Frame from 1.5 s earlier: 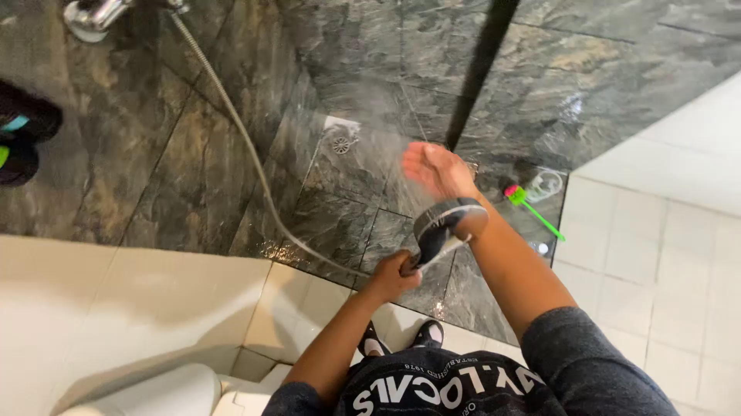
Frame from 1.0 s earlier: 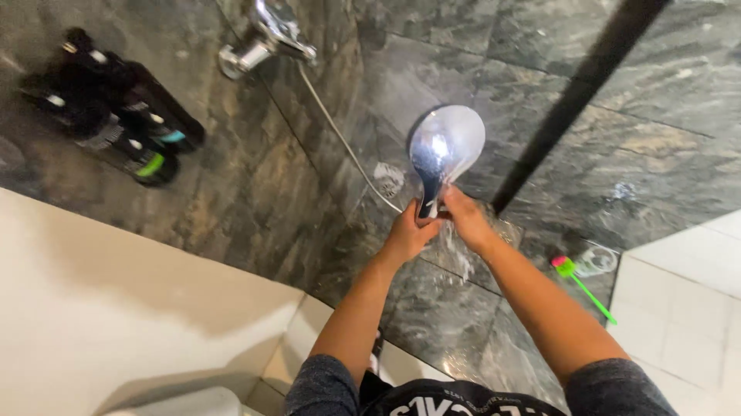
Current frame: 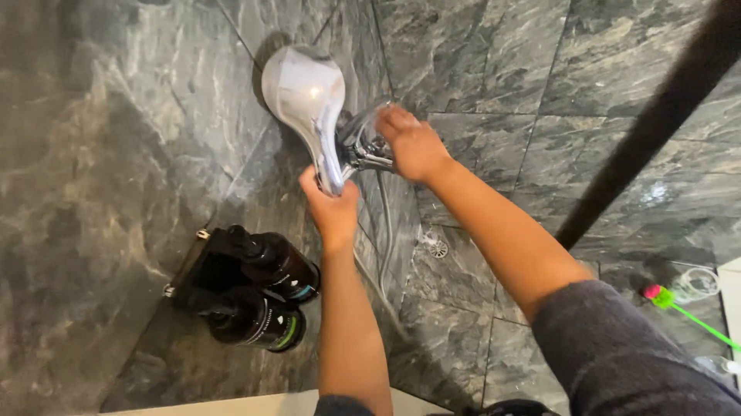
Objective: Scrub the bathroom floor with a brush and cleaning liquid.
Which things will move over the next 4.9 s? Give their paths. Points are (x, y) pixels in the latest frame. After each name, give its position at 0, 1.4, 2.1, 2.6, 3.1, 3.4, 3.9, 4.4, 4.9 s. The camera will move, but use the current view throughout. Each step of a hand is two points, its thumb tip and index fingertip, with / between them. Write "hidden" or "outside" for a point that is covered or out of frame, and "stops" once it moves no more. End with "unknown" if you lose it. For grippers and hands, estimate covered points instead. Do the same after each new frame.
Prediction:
chrome faucet lever: (368, 125) (428, 89) hidden hidden hidden hidden hidden hidden hidden
green brush with pink tip: (689, 315) (689, 315) (689, 315) (689, 315) (689, 315) (689, 315) (639, 298) (664, 351) outside
clear plastic bottle of blue liquid: (716, 367) (716, 367) (716, 367) (716, 367) (716, 367) (716, 367) (716, 367) (716, 367) (713, 388)
left hand: (347, 180)/(317, 166) (419, 150)/(412, 119) (586, 310)/(601, 308) (600, 320)/(594, 301) (671, 377)/(651, 359) (673, 393)/(661, 382) (523, 392)/(513, 395) (620, 372)/(625, 359) (592, 365)/(602, 342)
right hand: (401, 150)/(379, 121) (542, 285)/(533, 263) outside/(682, 385) outside outside (685, 410)/(680, 402) (618, 325)/(616, 312) (613, 354)/(613, 335) (618, 367)/(622, 354)

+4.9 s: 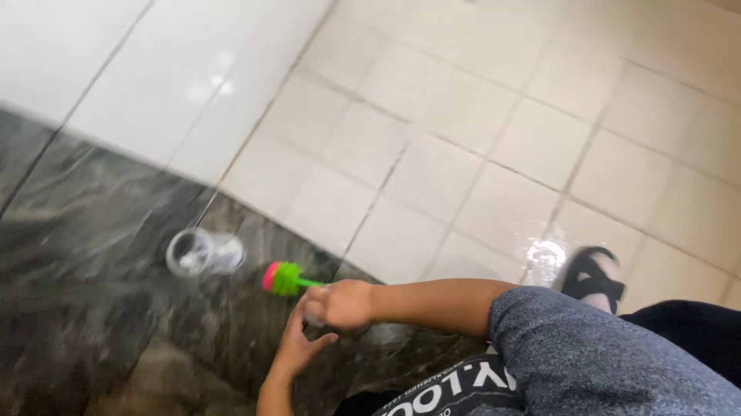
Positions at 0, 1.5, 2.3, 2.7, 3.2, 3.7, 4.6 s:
clear plastic bottle of blue liquid: (314, 320) (379, 257) (378, 256) (378, 261) (378, 259) (376, 259) (351, 263)
left hand: (337, 338)/(310, 296) (366, 249)/(342, 197) (362, 254)/(348, 201) (359, 254)/(349, 204) (358, 250)/(353, 201) (353, 247)/(354, 200) (358, 273)/(312, 227)
right hand: (333, 325)/(311, 312) (429, 205)/(417, 177) (425, 211)/(412, 184) (423, 213)/(410, 187) (425, 213)/(410, 188) (424, 212)/(410, 188) (439, 187)/(423, 170)

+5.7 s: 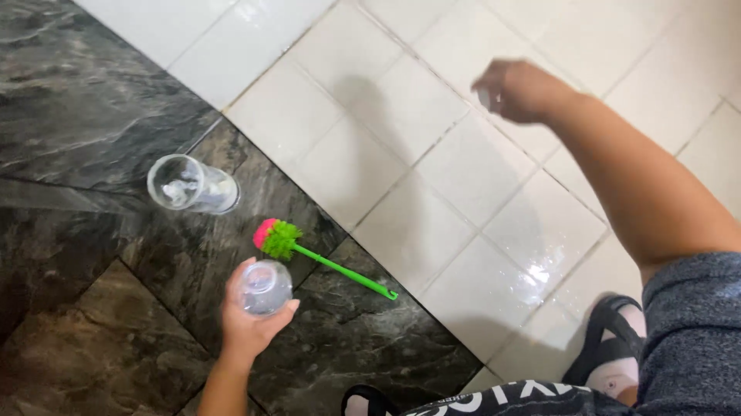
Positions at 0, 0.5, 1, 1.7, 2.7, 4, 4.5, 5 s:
green brush with pink tip: (316, 257) (316, 257) (316, 257) (302, 248) (317, 139) (350, 42) (308, 122) (405, 25)
clear plastic bottle of blue liquid: (264, 289) (344, 269) (338, 318) (224, 293) (251, 253) (269, 228) stops
white bottle cap: (486, 98) (420, 219) (317, 254) (211, 290) hidden hidden hidden hidden
left hand: (292, 304)/(250, 262) (351, 284)/(329, 235) (346, 328)/(336, 274) (256, 289)/(218, 276) (257, 248)/(237, 242) (252, 232)/(245, 231) (257, 223)/(252, 232) (253, 220)/(250, 230)
right hand: (488, 99)/(475, 84) (418, 234)/(412, 203) (373, 296)/(357, 271) (365, 274)/(362, 262) (397, 138)/(386, 126) (390, 101)/(390, 81) (387, 122)/(370, 109) (404, 102)/(413, 81)

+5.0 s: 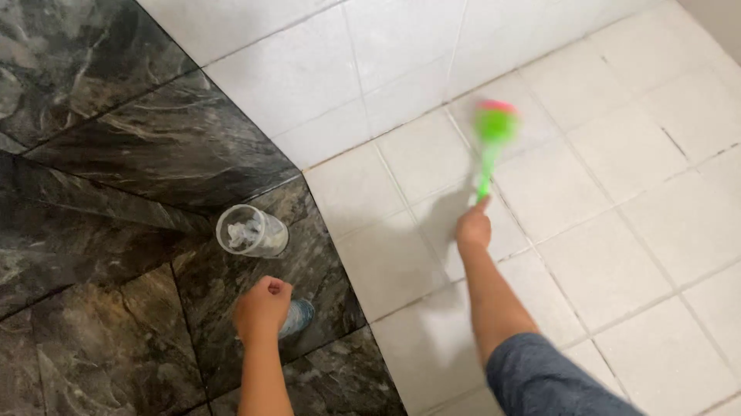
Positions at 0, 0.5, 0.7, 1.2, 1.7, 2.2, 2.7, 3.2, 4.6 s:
green brush with pink tip: (490, 150) (466, 157) (351, 225) (487, 159) (449, 187) (410, 273) (485, 146) (492, 140) (427, 188)
right hand: (466, 216)/(481, 199) (454, 218)/(465, 202) (435, 224)/(428, 210) (473, 226)/(475, 213) (476, 249)/(487, 232) (489, 275)/(474, 256) (510, 208)/(518, 195) (464, 208)/(470, 195) (473, 247)/(481, 226)

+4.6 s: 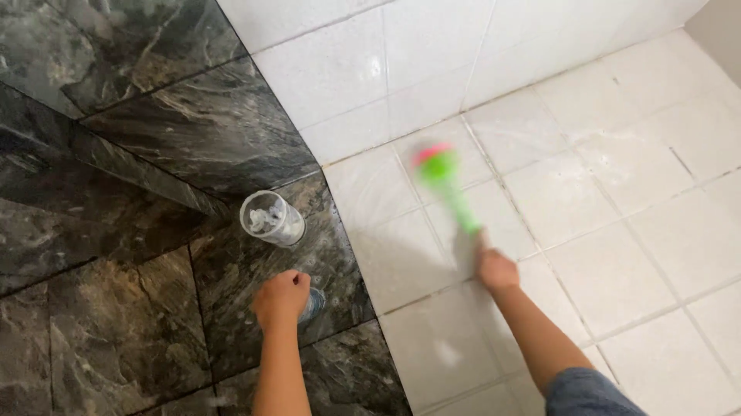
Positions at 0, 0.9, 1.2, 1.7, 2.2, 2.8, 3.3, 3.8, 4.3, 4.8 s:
green brush with pink tip: (448, 188) (418, 227) (523, 197) (420, 255) (444, 274) (509, 256) (444, 325) (442, 346) (535, 265) (623, 259)
left hand: (299, 275)/(296, 284) (298, 268)/(294, 275) (299, 270)/(294, 273) (294, 273)/(290, 278) (290, 271)/(286, 273) (291, 276)/(287, 276) (296, 273)/(291, 272) (289, 286)/(275, 279) (298, 389)/(288, 358) (290, 389)/(279, 366)
right hand: (492, 249)/(500, 229) (489, 265)/(488, 246) (503, 259)/(521, 245) (501, 285)/(493, 266) (516, 308)/(511, 288) (509, 328)/(515, 332) (520, 353)/(522, 344) (520, 377)/(523, 368) (585, 332)/(592, 339) (584, 317)/(587, 322)

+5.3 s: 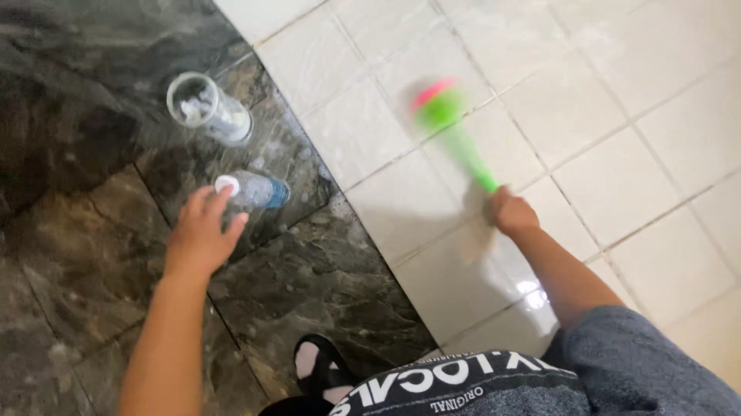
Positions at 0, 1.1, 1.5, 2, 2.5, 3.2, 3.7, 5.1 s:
green brush with pink tip: (457, 135) (468, 68) outside (301, 96) (342, 63) (393, 22) (525, 17) (409, 165)
left hand: (242, 217)/(227, 188) (237, 173)/(230, 168) (241, 176)/(240, 176) (242, 173)/(244, 174) (242, 174)/(243, 175) (242, 178)/(241, 177) (237, 167)/(237, 165) (224, 258)/(207, 242)
right hand: (507, 189)/(513, 194) (466, 157)/(472, 132) (437, 90)/(443, 61) (398, 101)/(384, 77) (427, 72)/(416, 51) (442, 109)/(438, 93) (501, 106)/(508, 103) (489, 167)/(477, 147)

